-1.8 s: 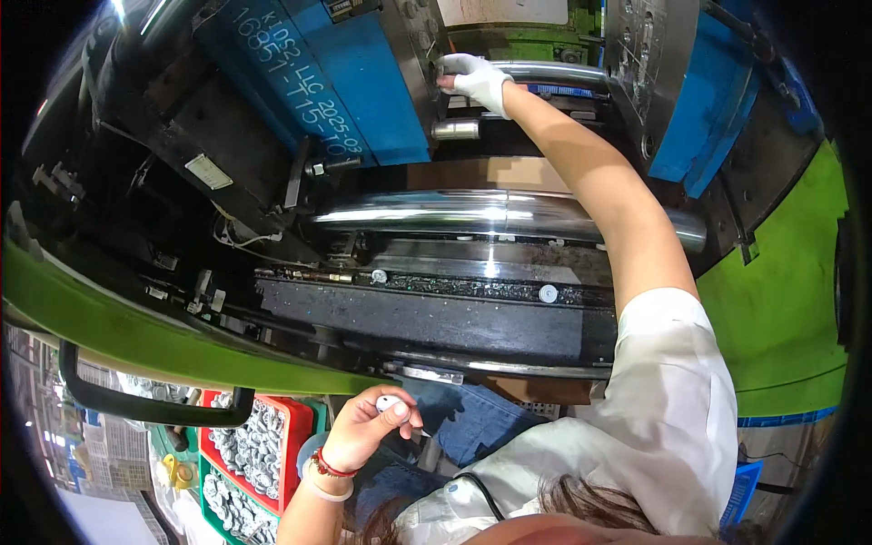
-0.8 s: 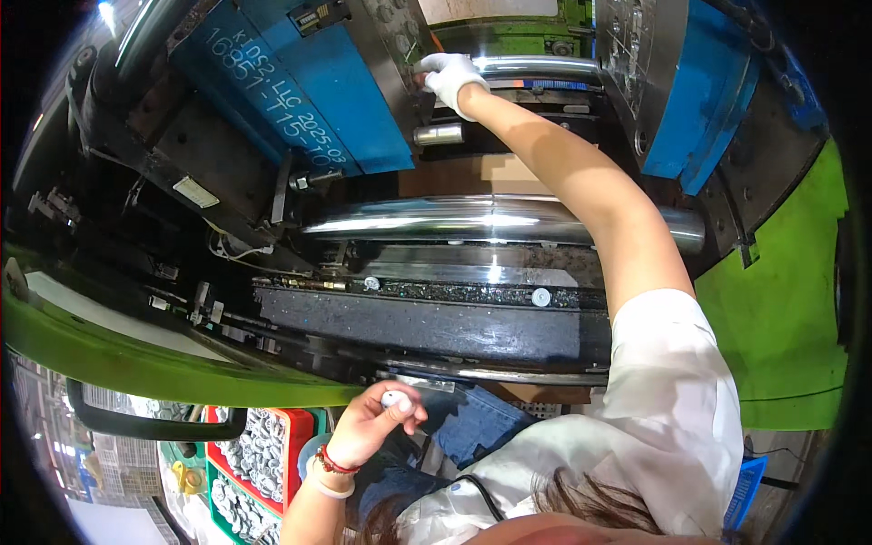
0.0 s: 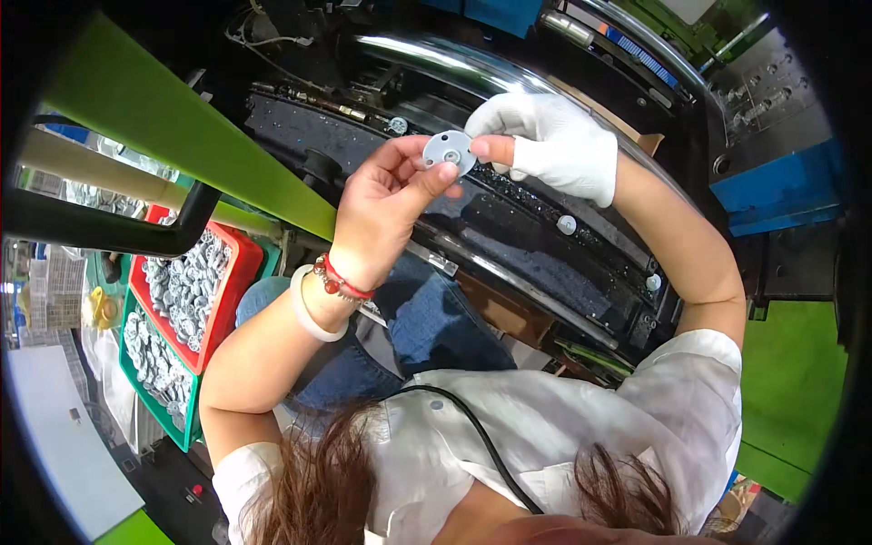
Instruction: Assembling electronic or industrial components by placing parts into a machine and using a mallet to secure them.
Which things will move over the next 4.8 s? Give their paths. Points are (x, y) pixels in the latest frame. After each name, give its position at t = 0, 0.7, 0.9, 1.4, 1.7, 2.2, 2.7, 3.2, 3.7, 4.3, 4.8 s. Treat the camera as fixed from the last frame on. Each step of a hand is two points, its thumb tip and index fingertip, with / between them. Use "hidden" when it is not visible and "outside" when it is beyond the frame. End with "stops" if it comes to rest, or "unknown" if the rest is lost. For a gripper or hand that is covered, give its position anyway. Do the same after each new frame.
round metal disc with holes: (450, 153) (456, 143) (471, 177) (469, 174) (470, 170) (469, 177) (473, 178) (455, 150) (469, 158) (478, 162) (477, 143)
left hand: (450, 169)/(447, 149) (440, 163)/(439, 150) (458, 181)/(456, 169) (455, 177)/(452, 167) (454, 177)/(450, 165) (455, 185)/(452, 172) (456, 183)/(455, 171) (443, 167)/(439, 160) (440, 173)/(438, 155) (445, 165)/(458, 159) (444, 162)/(467, 155)
right hand: (473, 154)/(474, 152) (473, 137)/(472, 124) (453, 166)/(461, 148) (454, 140)/(456, 152) (466, 146)/(464, 145) (462, 162)/(459, 156) (465, 160)/(461, 155) (480, 119)/(467, 96) (469, 177)/(462, 134) (483, 188)/(479, 92) (491, 172)/(472, 97)

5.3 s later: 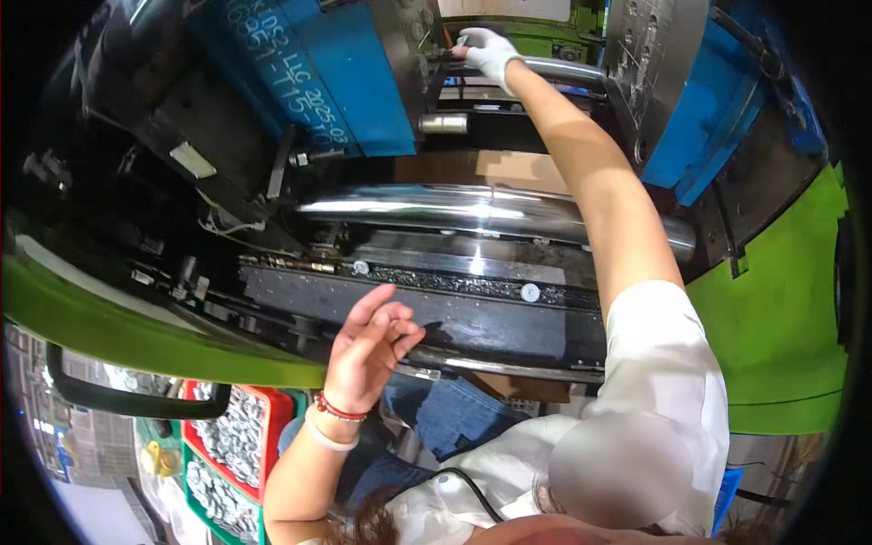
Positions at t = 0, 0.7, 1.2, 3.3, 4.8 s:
round metal disc with holes: (461, 42) (427, 52) (425, 50) hidden hidden
blue and yellow mallet: hidden hidden hidden (660, 465) (478, 90)
left hand: (376, 322)/(386, 290) (374, 321)/(384, 291) (379, 322)/(388, 292) (429, 371)/(438, 352) (390, 434)/(377, 402)
right hand: (443, 54)/(451, 38) (419, 61)/(425, 42) (422, 58)/(422, 43) (637, 489)/(638, 491) (477, 142)/(481, 158)

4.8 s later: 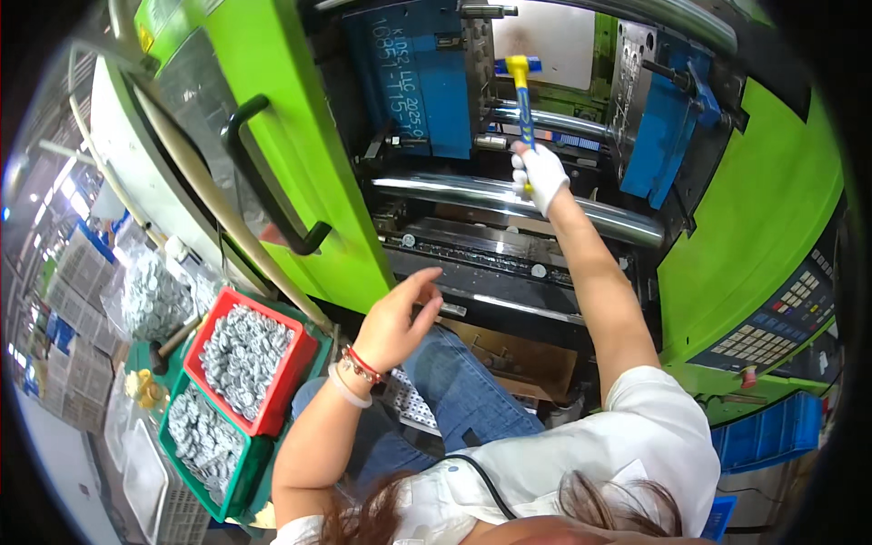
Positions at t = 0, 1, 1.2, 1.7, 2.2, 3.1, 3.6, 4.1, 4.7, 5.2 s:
blue and yellow mallet: (525, 114) (509, 82) (554, 85) (535, 82) (536, 105) (492, 98) (493, 103) (502, 99) (548, 92) (508, 53)
left hand: (437, 306)/(436, 273) (444, 324)/(449, 296) (446, 328)/(451, 302) (450, 331)/(457, 305) (455, 331)/(461, 308) (460, 333)/(468, 314) (459, 334)/(466, 315) (458, 336)/(466, 317) (247, 222)/(199, 212) (243, 201)/(272, 213)
right hand: (520, 144)/(521, 155) (487, 103)/(487, 109) (521, 95)/(520, 100) (498, 96)/(497, 97) (490, 121)/(493, 123) (469, 118)/(470, 121) (466, 125)/(466, 127) (479, 116)/(480, 120) (518, 106)/(518, 107) (509, 58)/(493, 71)

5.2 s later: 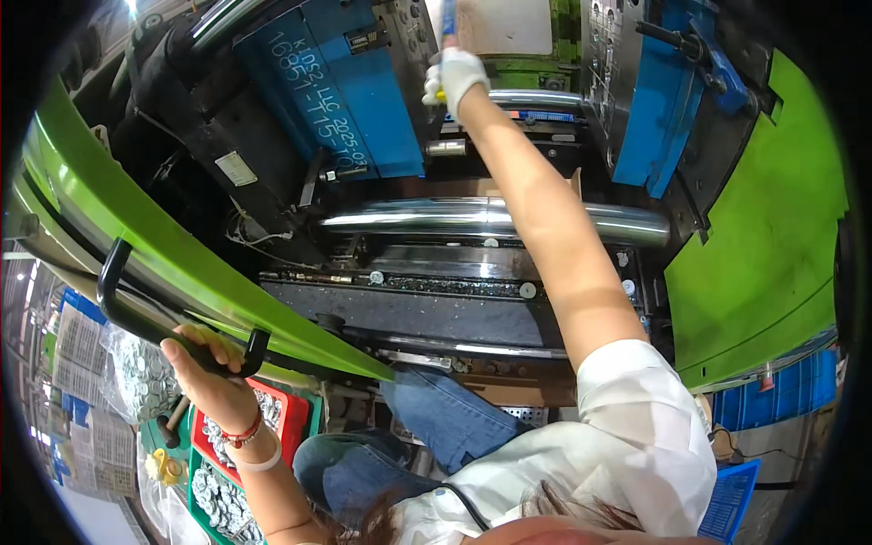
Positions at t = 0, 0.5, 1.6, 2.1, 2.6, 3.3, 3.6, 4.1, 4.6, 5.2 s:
blue and yellow mallet: (448, 33) (460, 40) (468, 51) (446, 52) (456, 66) (507, 63) (505, 63) (529, 71) (530, 84) (453, 93)
right hand: (452, 39)/(434, 59) (458, 56)/(449, 76) (459, 61)/(444, 82) (440, 68)/(434, 91) (455, 80)/(443, 102) (499, 73)/(474, 84) (499, 76)/(478, 90) (515, 82)/(493, 92) (521, 86)/(497, 90) (451, 102)/(441, 119)

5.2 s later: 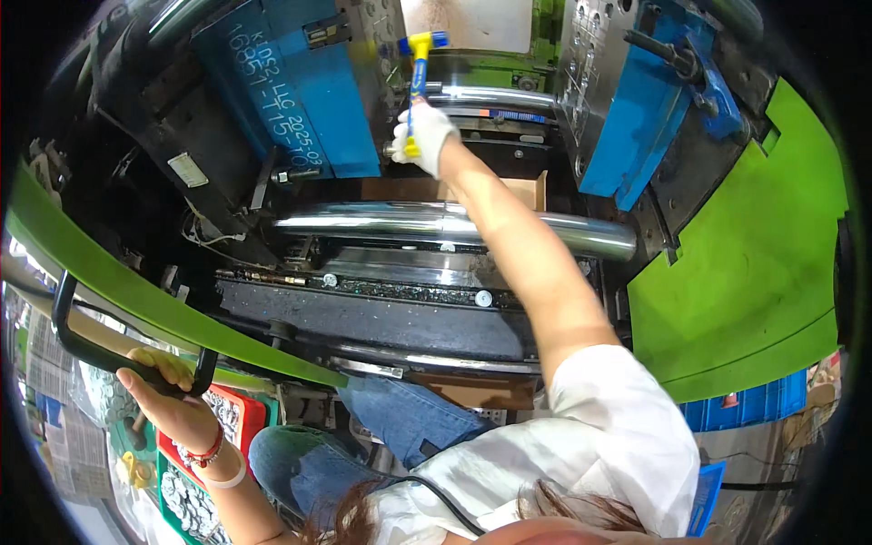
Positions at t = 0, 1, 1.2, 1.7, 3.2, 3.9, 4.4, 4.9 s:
blue and yellow mallet: (417, 89) (440, 113) (489, 113) (473, 98) (399, 97) (479, 71) (488, 51) (471, 30)
right hand: (414, 97)/(401, 116) (437, 126)/(420, 145) (459, 123)/(437, 134) (450, 114)/(427, 129) (405, 111)/(391, 128) (456, 88)/(432, 99) (458, 65)/(432, 77) (447, 39)/(430, 50)

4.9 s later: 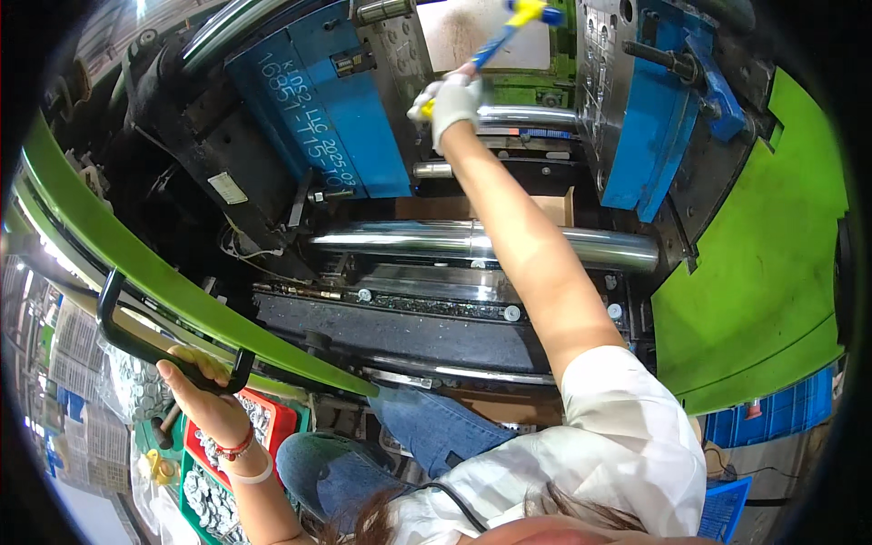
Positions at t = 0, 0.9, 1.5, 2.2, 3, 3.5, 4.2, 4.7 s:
blue and yellow mallet: (484, 54) (498, 104) (440, 117) (496, 105) (456, 107) (451, 131) (472, 161) (434, 165)
right hand: (463, 66)/(448, 76) (483, 109)/(466, 118) (433, 124)/(420, 140) (481, 110)/(462, 123) (449, 116)/(433, 135) (441, 150)/(430, 165) (452, 165)/(437, 177) (440, 169)/(430, 182)

